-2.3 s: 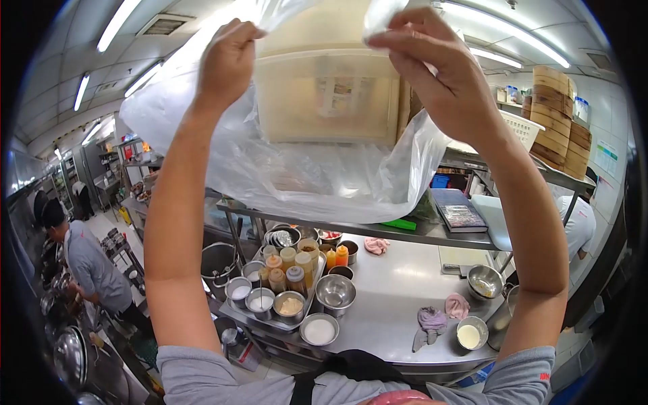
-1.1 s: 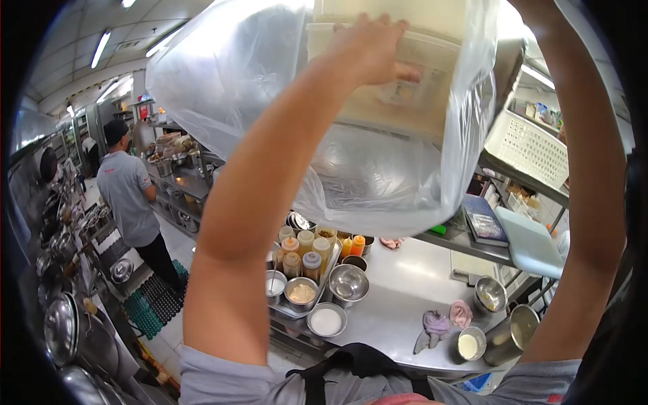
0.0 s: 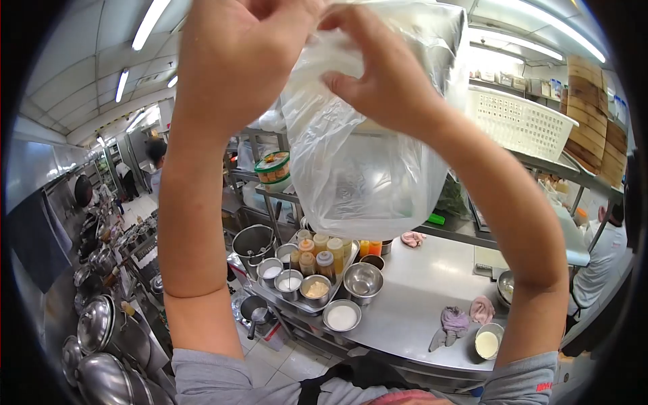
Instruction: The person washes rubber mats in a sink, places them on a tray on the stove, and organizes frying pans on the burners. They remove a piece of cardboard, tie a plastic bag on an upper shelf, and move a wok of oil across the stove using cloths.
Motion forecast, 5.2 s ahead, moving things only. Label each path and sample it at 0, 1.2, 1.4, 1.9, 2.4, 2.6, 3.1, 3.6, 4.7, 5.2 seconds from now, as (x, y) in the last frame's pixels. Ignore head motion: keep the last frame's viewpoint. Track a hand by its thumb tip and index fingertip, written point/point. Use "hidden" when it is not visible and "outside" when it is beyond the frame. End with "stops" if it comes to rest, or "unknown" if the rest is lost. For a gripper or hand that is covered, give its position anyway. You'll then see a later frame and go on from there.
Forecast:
large translucent plastic bag: (364, 137) (302, 111) (272, 116) (290, 106) (314, 97) (324, 95) (302, 116) (316, 97) (285, 103) (305, 98)
left hand: outside (268, 22)/(269, 24) (259, 14)/(273, 33) (267, 33)/(281, 36) (300, 21)/(309, 34) (307, 31)/(308, 39) (265, 60)/(272, 51) (274, 53)/(276, 41) (260, 56)/(270, 59) (295, 60)/(294, 69)
right hand: (334, 63)/(321, 28) (348, 45)/(367, 57) (259, 48)/(279, 54) (289, 55)/(297, 65) (301, 34)/(304, 33) (316, 50)/(338, 55) (274, 76)/(281, 88) (323, 20)/(340, 22) (269, 58)/(276, 62) (306, 85)/(299, 75)

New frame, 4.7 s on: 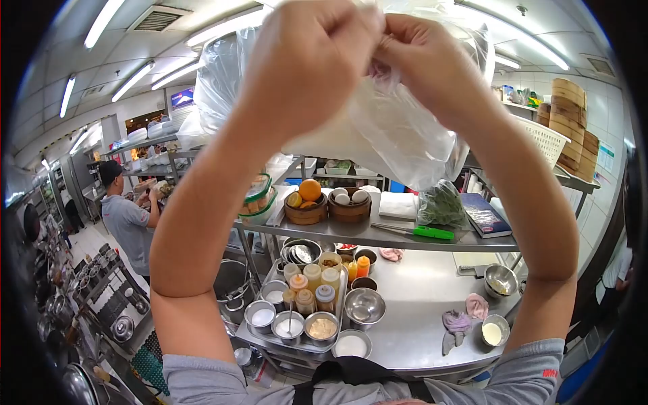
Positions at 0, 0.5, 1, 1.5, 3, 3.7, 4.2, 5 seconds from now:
large translucent plastic bag: (380, 111) (384, 108) (392, 104) (372, 105) (384, 113) (421, 116) (423, 85) (417, 100)
left hand: (378, 28)/(371, 40) (382, 53)/(368, 64) (388, 50)/(392, 55) (366, 19)/(356, 39) (375, 16)/(356, 22) (425, 117)/(456, 80) outside (417, 22)/outside
right hand: (363, 38)/(356, 48) (390, 90)/(380, 75) (402, 59)/(404, 60) (395, 38)/(390, 28) (397, 31)/(413, 37) (455, 141)/(446, 113) (517, 30)/(494, 10) outside

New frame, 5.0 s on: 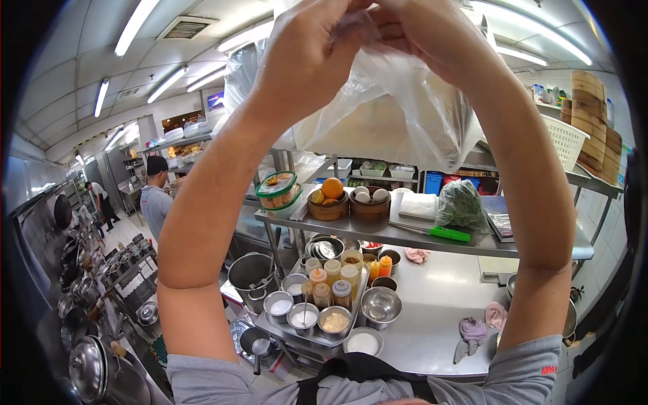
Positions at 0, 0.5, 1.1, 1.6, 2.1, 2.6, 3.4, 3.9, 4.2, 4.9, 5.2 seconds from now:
large translucent plastic bag: (380, 96) (384, 85) (380, 82) (386, 98) (386, 104) (402, 99) (404, 107) (397, 102) (385, 103) (396, 103) (387, 98)
left hand: (365, 26)/(373, 1) (268, 4)/(276, 2) (343, 11)/(327, 9) (368, 8)/(356, 2) outside/(369, 37) outside/(328, 6) (393, 34)/(400, 27) (352, 15)/(374, 22) (382, 42)/(363, 38) (384, 49)/(374, 43) (360, 23)/(375, 37)
right hand: outside/(349, 1) outside outside/(436, 11) (442, 39)/(449, 50) (427, 1)/(442, 6) (471, 45)/(473, 33) (339, 24)/(351, 31) (380, 21)/(372, 26) (337, 23)/(347, 32) (349, 15)/(337, 22) (364, 11)/(335, 10)

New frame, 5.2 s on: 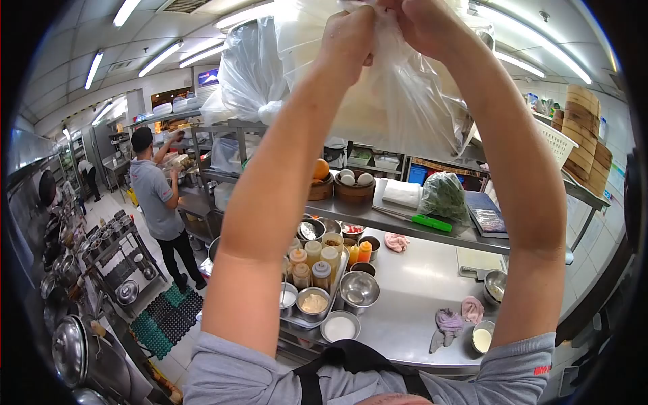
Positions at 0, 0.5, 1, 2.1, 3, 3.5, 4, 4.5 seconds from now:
left hand: (367, 9)/(379, 24) (363, 3)/(371, 14) (352, 7)/(369, 15) (340, 21)/(332, 23) outside/(355, 19) (382, 18)/(381, 34) outside/(371, 15) outside/(371, 3)
right hand: outside (400, 2)/outside outside (432, 10)/(439, 9) (372, 19)/(373, 32) (395, 20)/(388, 3) (390, 11)/(388, 4) (393, 1)/(401, 2)

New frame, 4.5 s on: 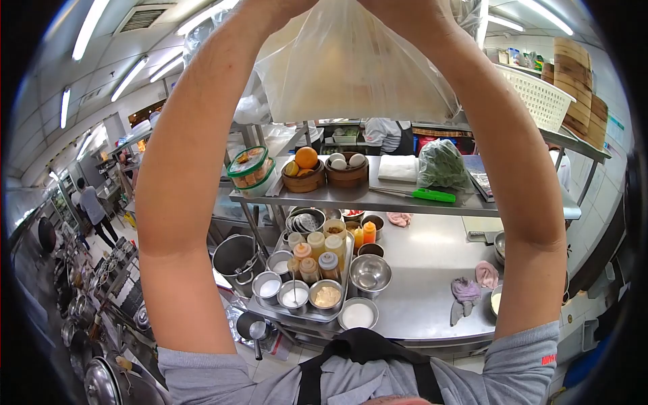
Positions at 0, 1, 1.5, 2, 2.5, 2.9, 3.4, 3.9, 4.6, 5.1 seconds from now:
large translucent plastic bag: (354, 66) (321, 106) hidden hidden hidden hidden hidden hidden hidden hidden
left hand: outside (164, 243)/(195, 240) (398, 329)/(416, 315) (531, 338)/(535, 346) (591, 307)/(589, 312) unknown
right hand: outside (535, 220)/(534, 213) (453, 376)/(457, 372) (499, 380)/(502, 377) (537, 364)/(538, 365) outside unknown

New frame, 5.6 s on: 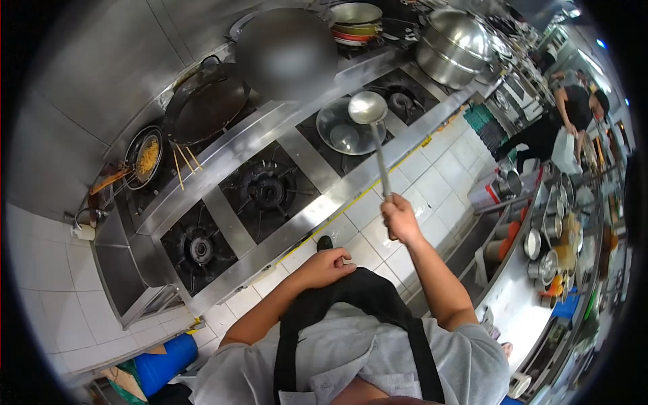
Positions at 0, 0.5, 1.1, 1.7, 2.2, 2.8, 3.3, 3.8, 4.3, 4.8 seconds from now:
steel ladle with wooden handle: (379, 157) (409, 99) (415, 99) (415, 99) (408, 91) (403, 98) (285, 172) (328, 180) hidden hidden
round glass lid: (349, 127) (349, 127) (349, 127) (349, 127) (354, 121) (322, 139) (197, 242) (224, 246) hidden hidden
purple and grey cloths: (490, 324) (490, 324) (490, 324) (490, 324) (490, 324) (490, 324) (490, 324) (490, 324) (490, 336) (489, 258)
left hand: (353, 269)/(348, 262) (381, 210)/(368, 211) (362, 247)/(355, 259) (356, 231)/(347, 232) (363, 127)/(359, 121) (325, 136)/(320, 128) (195, 242)/(187, 241) (275, 216)/(267, 209) (465, 253)/(466, 248) (503, 261)/(498, 257)
right hand: (385, 205)/(386, 206) (420, 130)/(421, 133) (405, 155)/(401, 151) (407, 185)/(400, 179) (426, 127)/(432, 119) (428, 131)/(429, 128) (337, 204)/(333, 195) (351, 219)/(345, 209) (503, 318)/(505, 322) (501, 256)/(497, 249)

